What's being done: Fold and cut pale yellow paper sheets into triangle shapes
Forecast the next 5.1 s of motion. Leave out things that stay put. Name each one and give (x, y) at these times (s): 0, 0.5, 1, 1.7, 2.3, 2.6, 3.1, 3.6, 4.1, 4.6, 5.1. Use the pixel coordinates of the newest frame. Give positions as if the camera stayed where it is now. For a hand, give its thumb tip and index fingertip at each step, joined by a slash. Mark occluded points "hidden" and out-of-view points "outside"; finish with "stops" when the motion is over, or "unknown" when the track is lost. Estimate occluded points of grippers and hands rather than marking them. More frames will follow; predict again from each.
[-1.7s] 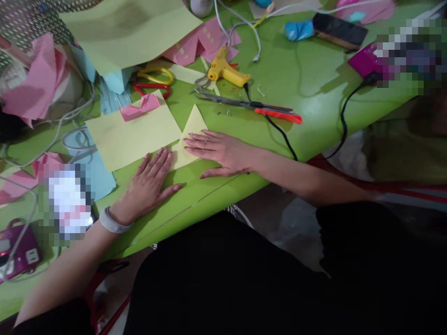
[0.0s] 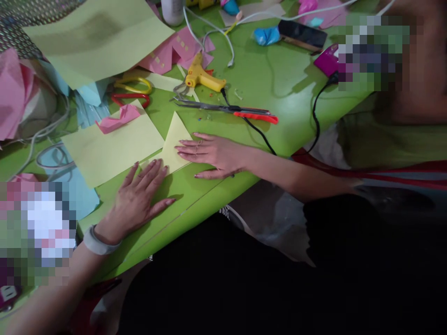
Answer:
pale yellow folded paper triangle: (174, 145) (174, 143) (174, 143) (171, 144) (176, 144) (175, 147) (174, 154) (175, 148) (172, 153) (114, 163) (115, 166)
red and black utility knife: (243, 113) (243, 113) (243, 113) (243, 113) (243, 113) (243, 113) (243, 113) (243, 113) (231, 108) (166, 123) (157, 127)
left hand: (173, 200)/(172, 166) (183, 203)/(177, 166) (183, 206)/(176, 168) (183, 206)/(176, 168) (184, 206)/(177, 168) (179, 211)/(174, 172) (153, 226)/(147, 191) (171, 172)/(164, 151) (160, 180)/(154, 148) (101, 186)/(69, 157) (108, 199)/(103, 186)
right hand: (197, 176)/(176, 156) (197, 182)/(175, 158) (187, 149)/(191, 151) (175, 177)/(189, 169) (191, 159)/(204, 157) (185, 173)/(197, 167) (187, 171)/(199, 166) (202, 156)/(208, 155) (236, 117)/(239, 115) (180, 127)/(176, 121) (174, 129)/(168, 121)

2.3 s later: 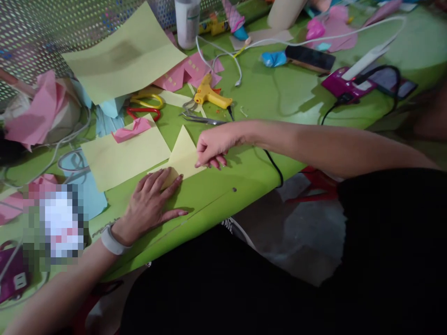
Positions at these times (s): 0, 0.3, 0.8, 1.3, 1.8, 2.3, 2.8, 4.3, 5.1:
pale yellow folded paper triangle: (183, 155) (181, 159) (180, 165) (181, 159) (178, 165) (125, 171) (126, 174) (133, 168) (136, 163)
red and black utility knife: (220, 123) (220, 123) (220, 123) (220, 123) (237, 126) (181, 137) (173, 140) (171, 152) (174, 158)
left hand: (186, 215)/(182, 178) (181, 220)/(179, 182) (155, 232)/(153, 198) (176, 181)/(171, 162) (165, 189)/(162, 159) (112, 191)/(89, 164) (117, 204)/(114, 192) (149, 210)/(137, 176) (153, 218)/(146, 179)
right hand: (195, 171)/(208, 169) (189, 183)/(201, 178) (191, 182)/(203, 178) (206, 168)/(213, 168) (242, 133)/(245, 131) (187, 141)/(184, 135) (181, 142)/(177, 135) (176, 153)/(169, 150) (183, 157)/(175, 156)

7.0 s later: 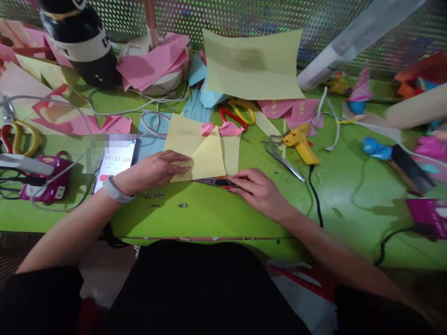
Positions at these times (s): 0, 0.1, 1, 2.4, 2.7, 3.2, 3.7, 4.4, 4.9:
pale yellow folded paper triangle: (207, 157) (208, 158) (205, 161) (221, 159) (200, 167) (213, 160) (218, 151) (212, 174) (219, 176)
red and black utility knife: (222, 182) (222, 183) (218, 196) (287, 180) stops
pale yellow paper offcut strip: hidden hidden hidden (181, 154) (165, 100) (176, 104) stops
left hand: (178, 172)/(192, 173) (178, 172)/(192, 173) (182, 178)/(191, 166) (189, 168)/(187, 162) (163, 113)/(158, 102) (213, 187)/(213, 151) (203, 160)/(193, 168) (199, 171)/(206, 180) (208, 189)/(198, 191)
right hand: (232, 188)/(223, 178) (232, 188)/(222, 178) (233, 199)/(222, 191) unknown

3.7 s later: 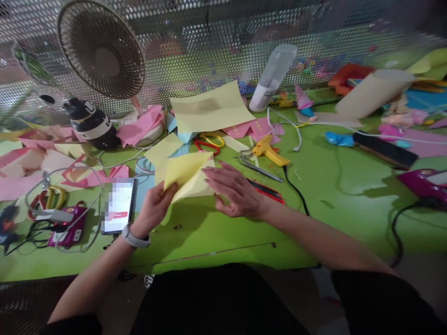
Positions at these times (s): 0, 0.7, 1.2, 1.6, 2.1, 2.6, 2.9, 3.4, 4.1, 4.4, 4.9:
pale yellow folded paper triangle: (189, 177) (189, 195) (199, 196) (200, 195) (195, 187) (185, 177) (195, 185) (207, 156) (189, 189) (196, 208) (202, 203)
left hand: (180, 185)/(178, 193) (173, 194)/(188, 201) (192, 208)/(188, 212) (193, 209)/(190, 209) (188, 202)/(185, 195) (177, 191)/(172, 184) (186, 200)/(183, 192) (158, 176)/(158, 169) (187, 199)/(190, 193) (194, 211)/(194, 205) (200, 231)/(197, 222)
right hand: (216, 198)/(201, 188) (203, 188)/(211, 189) (201, 187)/(205, 190) (201, 191)/(207, 192) (207, 208)/(203, 195) (222, 175)/(218, 170) (206, 199)/(209, 198) (212, 177)/(213, 179) (200, 224)/(197, 220) (221, 212)/(206, 214) (210, 217)/(207, 216)

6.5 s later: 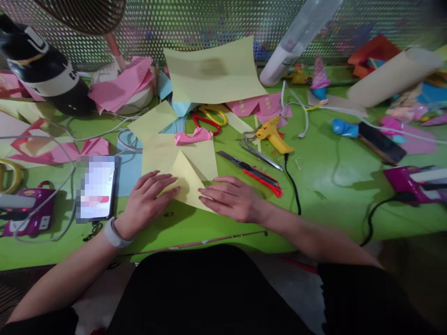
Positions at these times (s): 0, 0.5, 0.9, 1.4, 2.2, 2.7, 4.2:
pale yellow folded paper triangle: (187, 181) (183, 181) (183, 182) (194, 196) (193, 179) (183, 161) hidden
large pale yellow paper sheet: (213, 73) (213, 73) (213, 73) (213, 73) (213, 73) (213, 73) (168, 189)
left hand: (170, 195)/(183, 191) (177, 205)/(186, 199) (178, 207)/(187, 202) (164, 192)/(170, 183) (171, 203)/(185, 197) (162, 182)/(173, 177) (140, 187)/(150, 168)
right hand: (210, 203)/(198, 208) (206, 198)/(199, 199) (210, 197)/(199, 199) (218, 189)/(206, 189) (212, 189)/(200, 191) (197, 180)/(192, 175) (227, 222)/(218, 227)

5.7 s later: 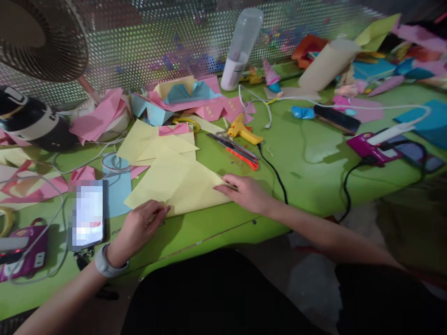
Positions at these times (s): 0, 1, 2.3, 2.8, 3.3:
large pale yellow paper sheet: (178, 186) (178, 175) (181, 172) stops
left hand: (167, 210)/(164, 216) (193, 229)/(196, 200) (190, 222)/(197, 196) stops
right hand: (214, 187)/(224, 192) (205, 223)/(200, 190) (213, 219)/(211, 186) (214, 215)/(211, 184) (214, 221)/(209, 187)

